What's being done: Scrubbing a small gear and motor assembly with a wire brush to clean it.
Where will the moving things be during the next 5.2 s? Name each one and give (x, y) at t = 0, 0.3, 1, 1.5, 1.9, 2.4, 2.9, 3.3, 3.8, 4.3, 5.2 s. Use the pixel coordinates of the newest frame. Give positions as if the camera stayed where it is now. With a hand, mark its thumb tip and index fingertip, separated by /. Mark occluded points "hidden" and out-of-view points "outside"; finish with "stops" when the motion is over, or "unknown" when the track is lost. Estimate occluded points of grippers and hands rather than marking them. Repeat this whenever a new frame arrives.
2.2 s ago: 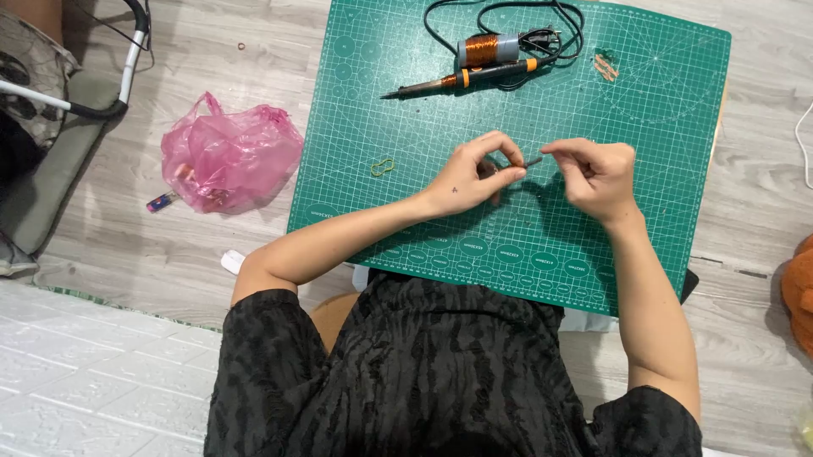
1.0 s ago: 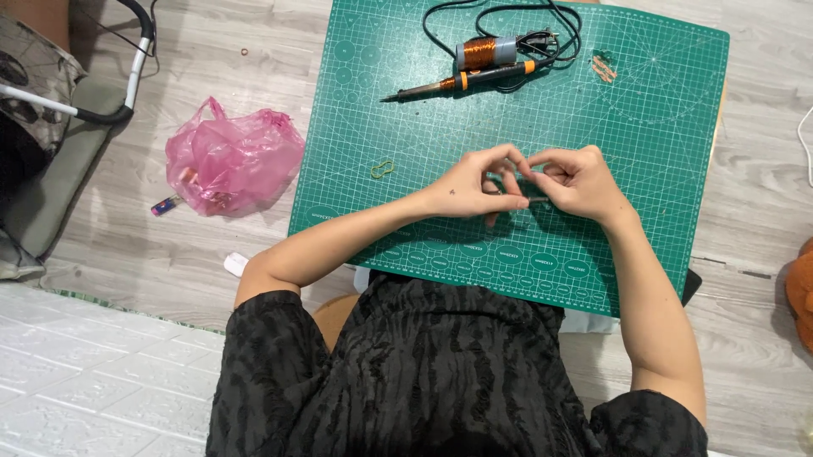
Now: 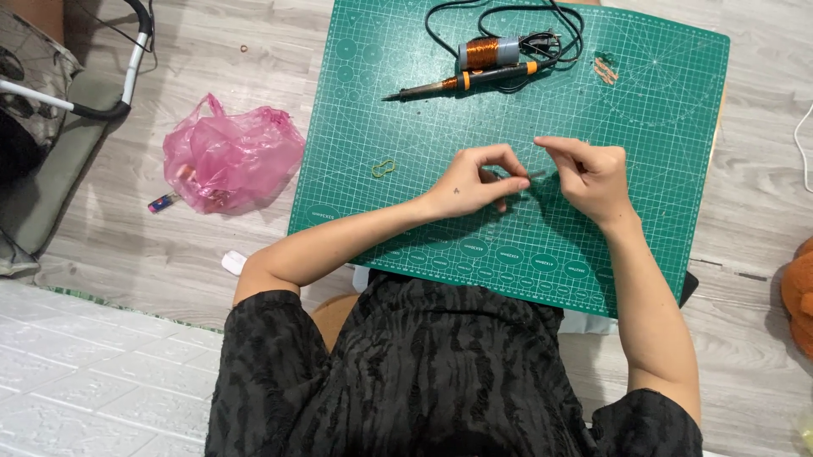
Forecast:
thin dark metal rod wound with copper wire: (525, 178) (508, 138) (516, 147) (523, 201) (522, 199) (513, 147) (518, 157) (522, 197) (523, 199) (523, 199) (518, 152)
left hand: (524, 181)/(527, 173) (505, 140)/(507, 137) (507, 145)/(507, 121) (522, 201)/(525, 146) (523, 203)/(525, 190) (509, 151)/(506, 147) (515, 161)/(515, 153) (521, 201)/(528, 167) (526, 206)/(523, 167) (525, 204)/(524, 187) (512, 158)/(514, 151)
right hand: (551, 145)/(540, 143) (558, 146)/(539, 147) (553, 162)/(529, 164) (531, 161)/(532, 157) (538, 156)/(544, 153) (549, 147)/(539, 147) (538, 161)/(527, 167) (536, 170)/(532, 167) (531, 169)/(530, 165) (533, 166)/(538, 162) (548, 159)/(528, 155)

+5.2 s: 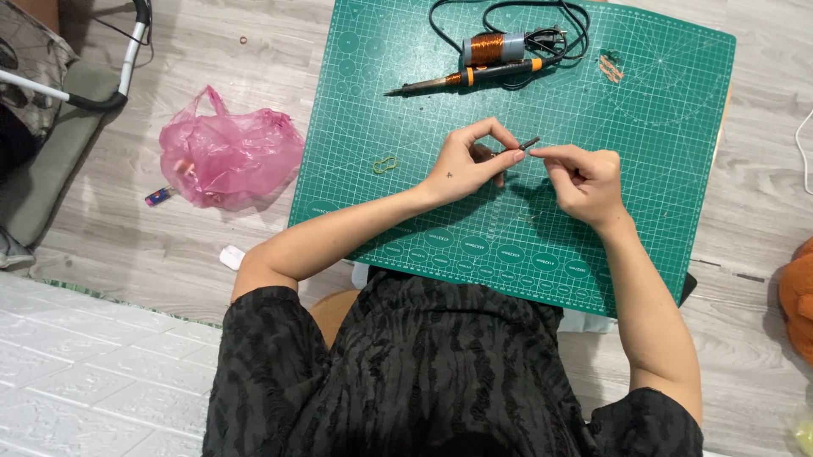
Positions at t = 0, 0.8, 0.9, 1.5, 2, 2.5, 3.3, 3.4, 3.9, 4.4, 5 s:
thin dark metal rod wound with copper wire: (522, 147) (518, 139) (520, 139) (523, 166) (526, 190) (526, 191) (523, 151) (520, 143) (519, 137) (521, 155) (528, 190)
left hand: (517, 153)/(518, 146) (510, 141)/(515, 136) (512, 141)/(516, 132) (516, 172)/(519, 162) (522, 185)/(528, 156) (526, 191)/(528, 187) (515, 152)/(517, 149) (510, 144)/(513, 141) (511, 137)/(515, 135) (514, 151)/(520, 149) (525, 189)/(529, 187)
right hand: (552, 154)/(533, 150) (551, 160)/(526, 157) (550, 159)/(526, 158) (544, 169)/(529, 164) (532, 172)/(538, 163) (533, 167)/(538, 164) (542, 153)/(537, 152) (543, 152)/(533, 152) (543, 156)/(525, 156) (546, 172)/(531, 176) (541, 170)/(538, 160)

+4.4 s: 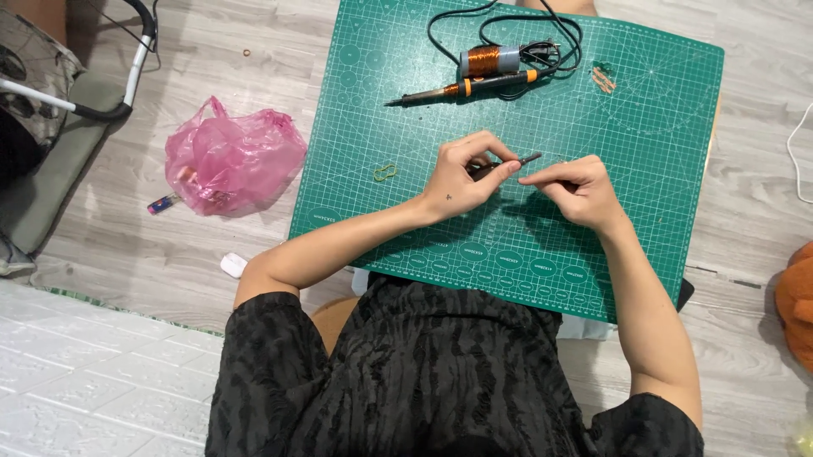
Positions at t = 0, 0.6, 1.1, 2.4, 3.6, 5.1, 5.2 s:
thin dark metal rod wound with copper wire: (518, 163) (525, 197) (525, 200) (511, 143) (522, 192) (517, 152) (515, 146)
left hand: (511, 159)/(516, 157) (523, 196)/(526, 194) (521, 200)/(529, 172) (503, 144)/(508, 139) (518, 192)/(527, 188) (508, 152)/(514, 150) (506, 149)/(513, 145)
right hand: (542, 179)/(528, 183) (537, 177)/(534, 168) (531, 171)/(547, 172) (547, 171)/(527, 165) (540, 171)/(520, 171) (547, 163)/(534, 162) (543, 165)/(526, 163)

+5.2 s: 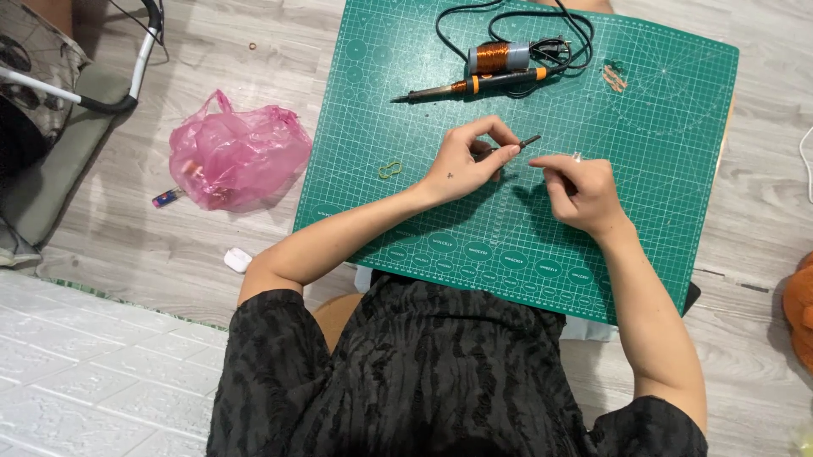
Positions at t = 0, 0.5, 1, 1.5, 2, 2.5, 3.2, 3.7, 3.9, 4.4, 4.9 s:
thin dark metal rod wound with copper wire: (521, 145) (521, 146) (527, 164) (527, 194) (528, 200) (527, 195) (520, 154) (519, 153) (521, 161) (522, 165) (523, 169)
left hand: (512, 148)/(519, 143) (514, 145)/(522, 136) (522, 161)/(531, 154) (524, 193)/(532, 192) (521, 203)/(532, 171) (526, 199)/(528, 189) (509, 156)/(517, 150) (508, 152)/(517, 146) (514, 162)/(523, 160) (517, 167)/(524, 161) (518, 168)/(526, 153)
right hand: (549, 164)/(532, 163) (544, 174)/(525, 169) (549, 170)/(529, 171) (538, 161)/(535, 164) (534, 160)/(552, 167) (534, 167)/(556, 169) (535, 166)/(539, 176) (539, 164)/(526, 158) (541, 163)/(530, 157) (537, 163)/(530, 161) (549, 156)/(543, 154)

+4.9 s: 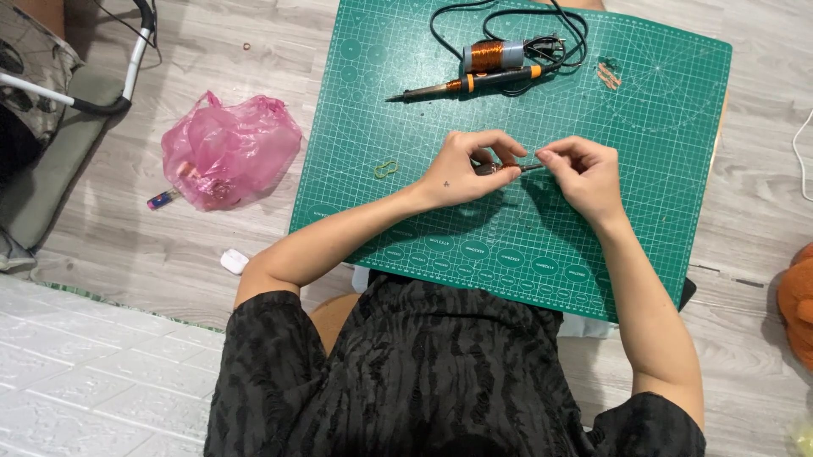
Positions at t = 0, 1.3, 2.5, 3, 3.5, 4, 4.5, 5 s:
thin dark metal rod wound with copper wire: (520, 168) (520, 192) (522, 205) (521, 184) (517, 153) stops
left hand: (514, 167)/(523, 151) (523, 189)/(529, 174) (523, 209)/(536, 173) (524, 189)/(524, 186) (507, 157)/(518, 150) (505, 154)/(515, 143) (507, 150)/(518, 141) (512, 158)/(521, 154)
right hand: (545, 155)/(539, 152) (537, 154)/(534, 159) (533, 169)/(562, 173) (537, 170)/(570, 178) (538, 166)/(528, 165) (538, 164)/(519, 160) (539, 163)/(520, 160) (545, 170)/(535, 169)

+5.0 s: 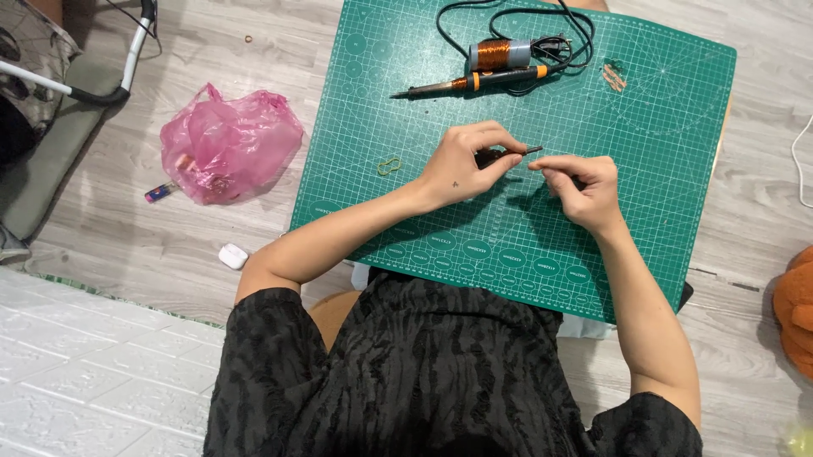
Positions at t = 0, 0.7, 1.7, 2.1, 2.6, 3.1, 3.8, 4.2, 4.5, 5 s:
thin dark metal rod wound with copper wire: (520, 151) (519, 142) (525, 208) (525, 208) (522, 207) (525, 203) (519, 145) (519, 148) (519, 151) (514, 154)
left hand: (515, 156)/(524, 152) (513, 141)/(523, 133) (523, 208)/(531, 207) (522, 210)/(529, 208) (520, 211)/(532, 189) (523, 204)/(528, 196) (511, 142)/(518, 139) (511, 142)/(523, 132) (511, 150)/(522, 153) (513, 145)/(528, 146)
right hand: (547, 169)/(537, 168) (539, 169)/(523, 170) (533, 180)/(522, 168) (528, 177)/(520, 164) (526, 182)/(550, 185) (538, 177)/(570, 189) (547, 174)/(535, 165) (535, 172)/(522, 161) (536, 165)/(522, 161) (536, 168)/(526, 168)

